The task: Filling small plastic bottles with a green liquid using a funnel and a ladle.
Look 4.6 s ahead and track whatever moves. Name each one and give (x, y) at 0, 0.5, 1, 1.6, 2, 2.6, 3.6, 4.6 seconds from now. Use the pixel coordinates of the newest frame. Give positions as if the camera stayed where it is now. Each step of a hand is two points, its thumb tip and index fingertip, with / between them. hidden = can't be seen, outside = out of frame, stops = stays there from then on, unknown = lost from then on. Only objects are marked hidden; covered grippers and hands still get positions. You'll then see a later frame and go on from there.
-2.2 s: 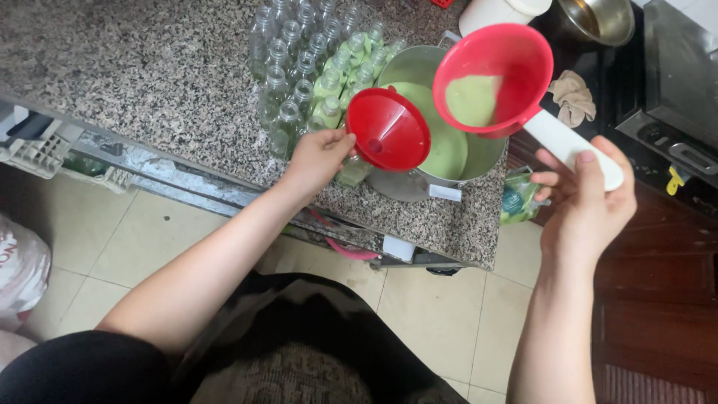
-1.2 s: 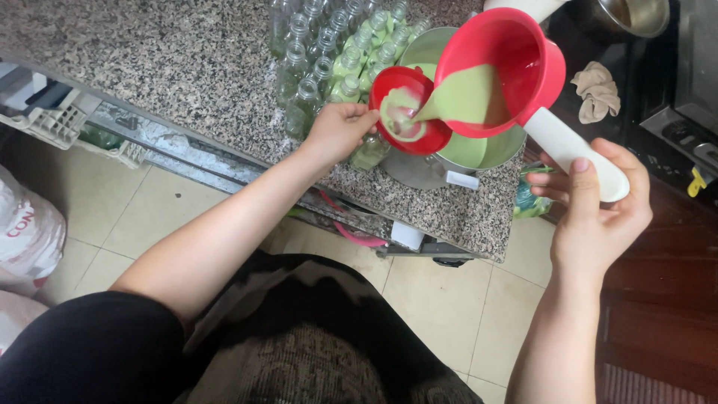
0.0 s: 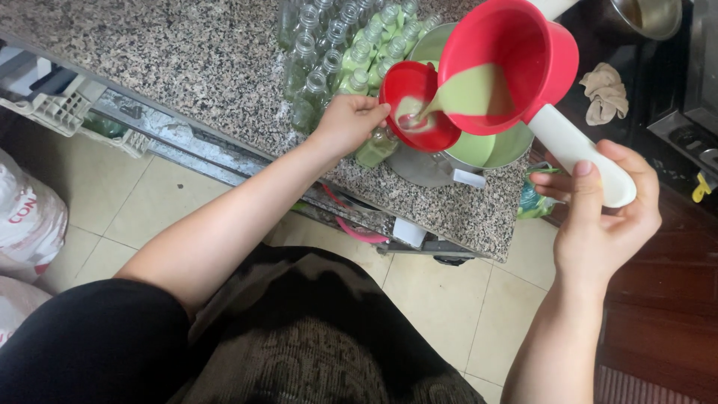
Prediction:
red ladle with white handle: (509, 68) (505, 68) (499, 70) (496, 73) (492, 73) (499, 63) (484, 122) (510, 73)
right hand: (586, 166)/(608, 147) (575, 167)/(597, 150) (567, 167)/(588, 150) (558, 172)/(580, 155) (550, 176)/(570, 159) (560, 173)/(583, 156) (546, 146)/(552, 138) (600, 159)/(619, 139)

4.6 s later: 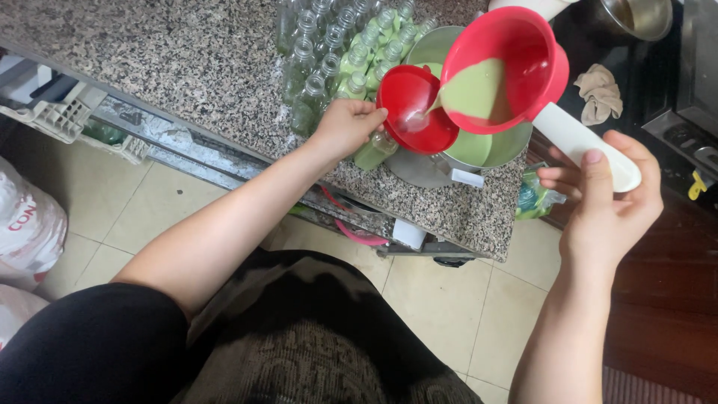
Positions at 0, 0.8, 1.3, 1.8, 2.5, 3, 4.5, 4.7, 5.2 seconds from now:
red plastic funnel: (416, 110) (416, 110) (415, 108) (416, 108) (416, 106) (416, 107) (414, 94) (403, 80) (388, 83)
red ladle with white handle: (506, 72) (500, 73) (500, 73) (499, 74) (510, 69) (507, 73) (533, 70) (534, 69) (515, 64)
left hand: (381, 116)/(386, 121) (382, 114)/(387, 120) (382, 113)/(387, 117) (383, 114)/(386, 116) (382, 105)/(386, 122) (383, 107)/(387, 120) (372, 100)/(378, 113) (359, 88)/(363, 103) (347, 90)/(354, 100)
right hand: (596, 155)/(615, 135) (594, 153)/(613, 136) (585, 154)/(607, 133) (586, 155)/(608, 134) (608, 153)/(627, 137) (590, 159)/(612, 138) (629, 165)/(647, 146) (629, 163)/(649, 146) (606, 156)/(627, 139)

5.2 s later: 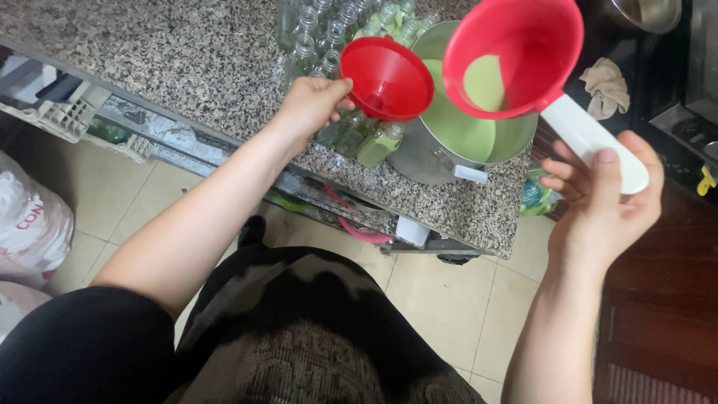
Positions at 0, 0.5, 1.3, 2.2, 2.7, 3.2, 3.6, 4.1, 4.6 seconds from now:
red ladle with white handle: (515, 58) (477, 61) (488, 39) (464, 110) (516, 53) (474, 47) (475, 43) stops
right hand: (608, 152)/(629, 133) (543, 155)/(564, 134) (549, 160)/(576, 147) (520, 132)/(525, 121) (611, 117)/(625, 103) (562, 123)/(582, 101) (558, 124)/(579, 104) (555, 125)/(577, 104) (550, 132)/(571, 110)

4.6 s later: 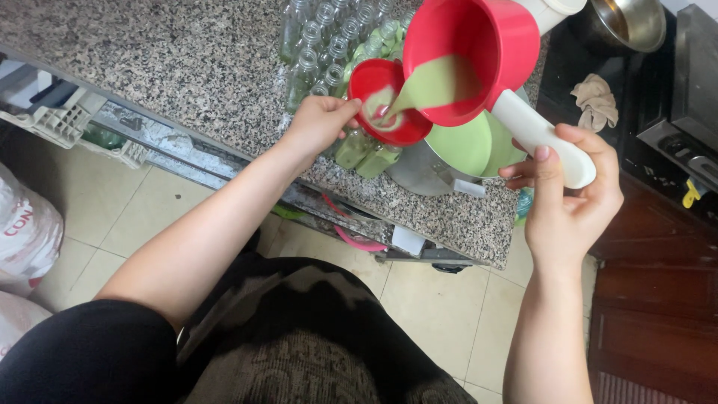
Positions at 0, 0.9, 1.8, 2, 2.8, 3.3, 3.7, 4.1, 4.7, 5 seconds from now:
red ladle with white handle: (471, 62) (462, 60) (460, 128) (487, 113) (475, 71) stops
right hand: (544, 151)/(563, 130) (535, 161)/(554, 143) (525, 147)/(529, 140) (560, 149)/(568, 132) (553, 143)/(570, 126) (548, 145)/(566, 127) (546, 144)/(565, 127) stops

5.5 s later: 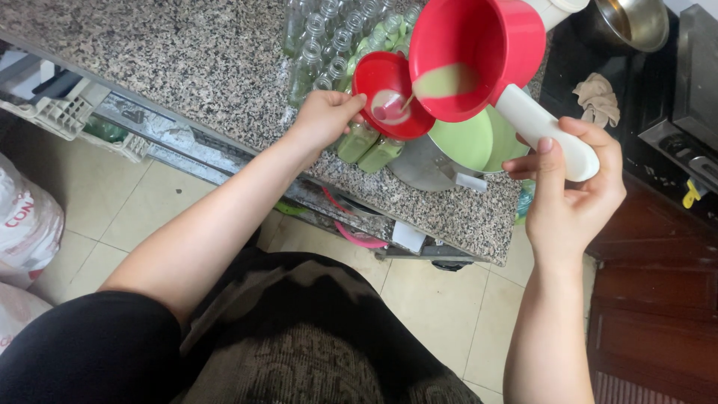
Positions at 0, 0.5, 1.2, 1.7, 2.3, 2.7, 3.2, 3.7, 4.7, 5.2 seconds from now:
red plastic funnel: (390, 97) (391, 96) (390, 97) (393, 96) (393, 90) (394, 88) (494, 100) (515, 106) outside outside
red ladle with white handle: (477, 58) (478, 58) (479, 58) (507, 65) (506, 86) (501, 120) (477, 142) (494, 135) outside outside
left hand: (360, 101)/(364, 117) (359, 101)/(364, 115) (358, 101)/(363, 115) (354, 102)/(360, 112) (351, 98)/(350, 109) (347, 100)/(350, 113) (455, 98)/(444, 107) (297, 140)/(300, 134) outside outside
right hand: (546, 141)/(567, 123) (546, 143)/(568, 124) (544, 145)/(564, 127) (610, 143)/(612, 129) (493, 170)/(498, 156) (543, 192)/(544, 188) (522, 212)/(517, 208) (538, 202)/(536, 201) outside outside

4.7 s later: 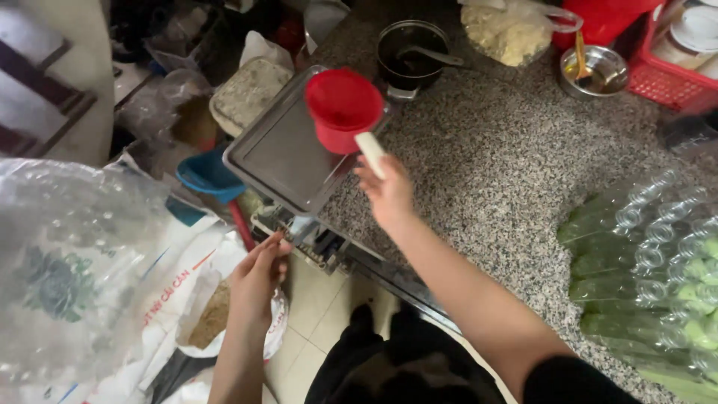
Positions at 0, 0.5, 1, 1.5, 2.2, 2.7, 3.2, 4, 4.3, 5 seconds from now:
red ladle with white handle: (346, 126) (366, 124) (366, 124) (366, 124) (366, 124) (366, 124) (366, 124) (366, 124) (366, 124) hidden
small clear plastic bottle: outside outside outside outside outside outside (535, 143) (513, 147) (526, 140) (526, 140)
small clear plastic bottle: outside outside outside outside outside (699, 244) (508, 131) (503, 131) (519, 134) (519, 134)
left hand: (270, 249)/(280, 236) (315, 236)/(324, 228) (557, 326)/(558, 322) outside outside outside/(707, 214) (523, 133)/(510, 112) (510, 128)/(507, 114) (553, 137)/(576, 106) outside
right hand: (381, 156)/(380, 147) (396, 146)/(381, 156) (690, 382)/(682, 375) outside outside outside (547, 124)/(561, 130) (524, 126)/(536, 134) (558, 146)/(570, 146) outside

